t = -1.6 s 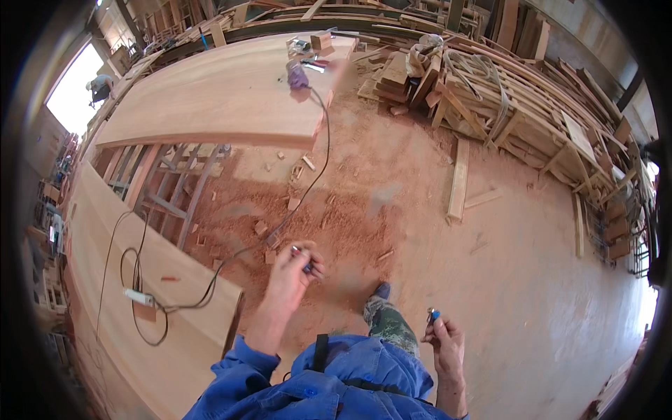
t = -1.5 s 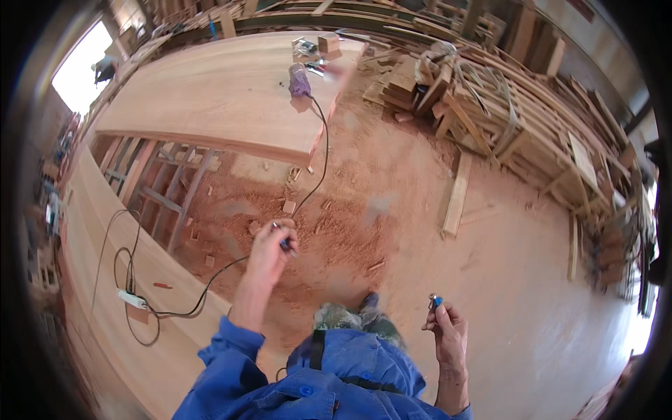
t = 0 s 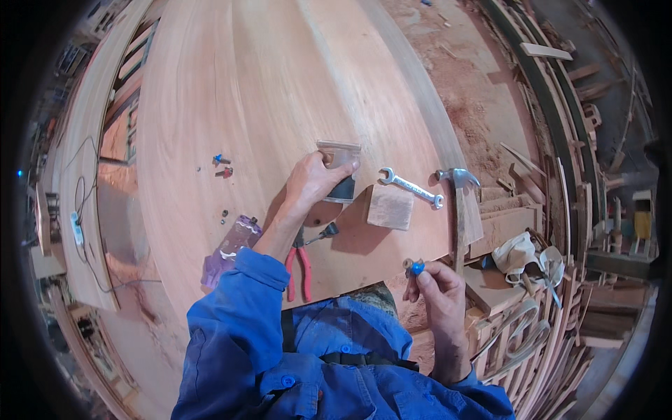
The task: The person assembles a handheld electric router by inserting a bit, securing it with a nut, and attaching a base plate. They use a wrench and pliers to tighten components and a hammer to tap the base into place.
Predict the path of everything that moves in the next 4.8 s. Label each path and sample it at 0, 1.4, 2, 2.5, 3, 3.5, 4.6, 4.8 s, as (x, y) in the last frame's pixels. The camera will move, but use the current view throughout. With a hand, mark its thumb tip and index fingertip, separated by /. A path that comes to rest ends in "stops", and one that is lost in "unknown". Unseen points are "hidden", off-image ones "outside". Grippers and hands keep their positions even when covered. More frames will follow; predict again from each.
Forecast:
blue router bit with bearing: (416, 269) (355, 263) (356, 263) (356, 262) (355, 259) (354, 260) (417, 180) (401, 149)
clear plastic router base: (338, 171) (358, 256) (358, 259) (352, 260) (348, 260) (345, 261) (308, 214) (311, 167)
left hand: (353, 165)/(333, 169) (316, 283)/(324, 256) (322, 284)/(321, 257) (323, 284)/(321, 254) (323, 281)/(320, 253) (321, 283)/(318, 255) (318, 243)/(288, 208) (323, 180)/(295, 164)
right hand: (420, 274)/(410, 274) (377, 275)/(378, 252) (379, 281)/(378, 257) (374, 279)/(377, 254) (373, 277)/(374, 253) (371, 275)/(372, 251) (430, 184)/(424, 176) (408, 147)/(405, 150)

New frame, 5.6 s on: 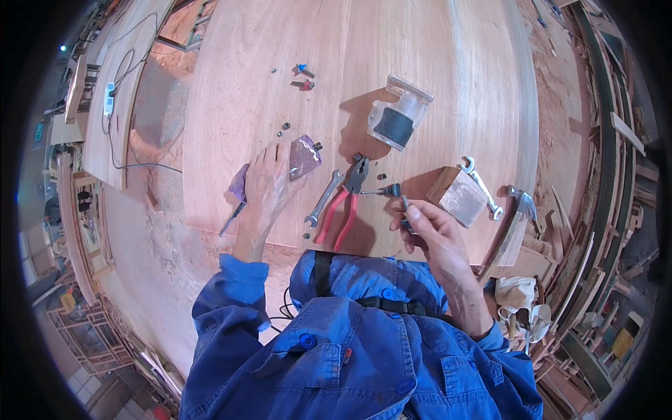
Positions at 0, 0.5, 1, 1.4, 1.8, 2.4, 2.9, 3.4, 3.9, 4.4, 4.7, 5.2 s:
blue router bit with bearing: (406, 215) (398, 212) (390, 227) (396, 221) (376, 214) (352, 208) (359, 207) (380, 209) (392, 226) (383, 208) (372, 208) (358, 214)
dark collet nut: (357, 157) (357, 157) (357, 157) (357, 157) (357, 157) (357, 157) (357, 157) (357, 157) (357, 157) (359, 158) (356, 186) (350, 200)
small metal collet sleeve: (381, 176) (381, 176) (381, 176) (370, 178) (355, 180) (343, 188) hidden hidden hidden hidden hidden (336, 200)
left hand: (303, 173)/(289, 137) (294, 185)/(287, 149) (345, 168)/(353, 155) (385, 184)/(387, 176) (343, 180)/(359, 176) (330, 181)/(345, 182) (290, 141)/(293, 138) (275, 87)/(278, 90) (330, 205)/(337, 188) (354, 167)/(364, 154) (347, 193)/(360, 174) (341, 209)/(352, 189)
right hand: (410, 210)/(394, 208) (391, 215)/(399, 207) (384, 229)/(390, 220) (389, 223)/(396, 215) (370, 221)/(377, 206) (349, 214)/(351, 199) (354, 212)/(357, 200) (377, 215)/(379, 205) (379, 218)/(385, 214) (375, 204)/(374, 199) (368, 214)/(356, 199) (356, 224)/(353, 199)

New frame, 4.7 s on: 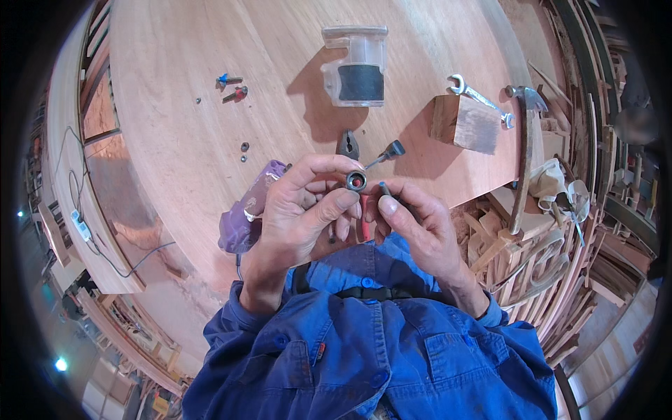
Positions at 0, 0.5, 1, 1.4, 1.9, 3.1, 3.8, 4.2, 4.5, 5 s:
blue router bit with bearing: (385, 191) (374, 206) (355, 215) (361, 220) (360, 212) (351, 213) (359, 215) (359, 207) (358, 199) (340, 158)
purple router motor: (250, 208) (250, 208) (250, 208) (250, 208) (250, 208) (250, 208) (250, 208) (250, 208) (250, 208) (261, 193)
dark collet nut: (356, 181) (358, 198) (338, 200) (339, 215) (356, 214) (340, 217) (346, 218) (344, 212) (341, 204) (324, 162)
small metal collet sleeve: hidden (341, 204) hidden hidden hidden (306, 193) (331, 208) (329, 213) (329, 206) (318, 165)
left hand: (350, 191)/(352, 161) (352, 209)/(352, 182) (330, 212)/(336, 183) (330, 226)/(336, 194) (351, 226)/(349, 201) (295, 199)/(309, 178) (322, 219)/(333, 198) (329, 220)/(328, 201) (322, 215)/(319, 199) (285, 203)/(269, 174)
right hand: (385, 201)/(362, 188) (378, 218)/(359, 192) (359, 229)/(344, 206) (356, 228)/(343, 211) (362, 222)/(343, 183) (342, 228)/(341, 199) (348, 226)/(352, 193) (350, 224)/(344, 191) (348, 213)/(339, 185) (328, 168)/(325, 157)

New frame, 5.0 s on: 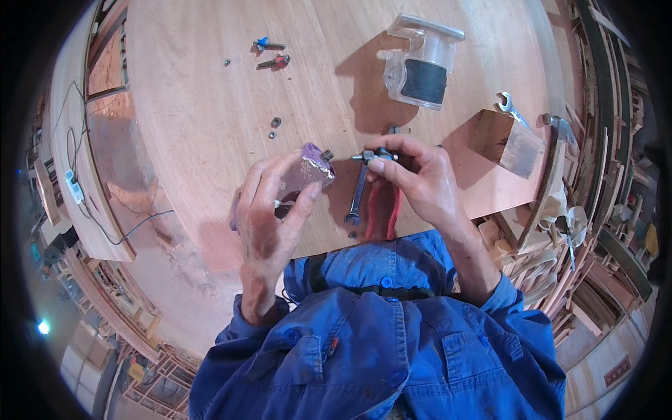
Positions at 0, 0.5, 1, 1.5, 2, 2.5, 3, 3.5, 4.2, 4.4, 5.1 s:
blue router bit with bearing: (383, 154) (351, 149) (345, 147) (343, 147) (343, 146) (338, 150) (341, 149) (343, 150) (338, 155) stops
purple router motor: (294, 181) (298, 180) (291, 179) (289, 179) (295, 180) (296, 180) (294, 179) (286, 173) (269, 187) stops
dark collet nut: (369, 156) (340, 153) (334, 153) stops
small metal collet sleeve: (359, 157) (331, 158) hidden hidden hidden hidden hidden hidden hidden hidden hidden
left hand: (316, 193)/(303, 159) (319, 200)/(295, 149) (324, 198)/(298, 146) (324, 197)/(299, 146) (319, 201)/(296, 149) (317, 201)/(296, 148) (323, 200)/(298, 148) (329, 186)/(304, 142) (331, 165)/(321, 146) (333, 170)/(323, 148) (334, 173)/(322, 143)
right hand: (371, 164)/(366, 150) (344, 159)/(336, 148) (341, 160)/(333, 146) (343, 158)/(333, 145) (351, 148)/(335, 142) (346, 156)/(334, 146) (338, 160)/(339, 149) (342, 134)/(340, 137) (345, 144)/(341, 145) stops

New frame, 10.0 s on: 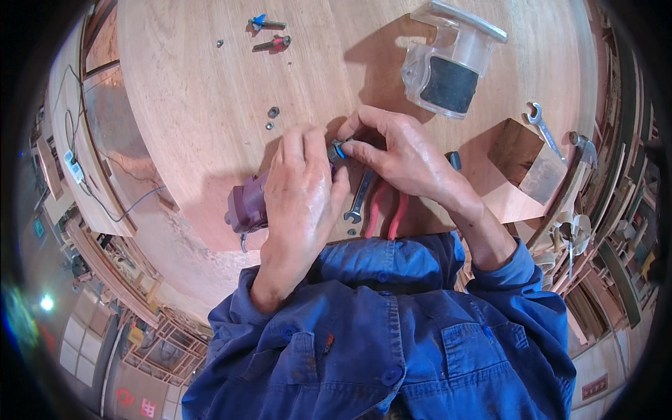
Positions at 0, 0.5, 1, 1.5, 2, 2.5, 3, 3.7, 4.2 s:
purple router motor: (262, 197) (260, 199) (261, 197) (258, 199) (261, 203) (279, 215) stops
small open-end wrench: (361, 193) (361, 193) (361, 193) (361, 193) (361, 193) (357, 211) (363, 199) (423, 236) (325, 230)
left hand: (331, 161)/(323, 139) (333, 162)/(325, 147) (333, 161)/(324, 143) (326, 168)/(316, 144) (330, 166)/(315, 137) (271, 136)/(261, 119) (269, 126)/(265, 113) (291, 166)/(283, 139) (343, 234)/(346, 211)
right hand: (348, 147)/(345, 136) (350, 145)/(347, 136) (348, 147)/(346, 137) (339, 152)/(334, 133) (333, 147)/(333, 133) (363, 203)/(353, 185) (364, 203)/(357, 190) (407, 213)/(405, 202) (338, 245)/(336, 216)

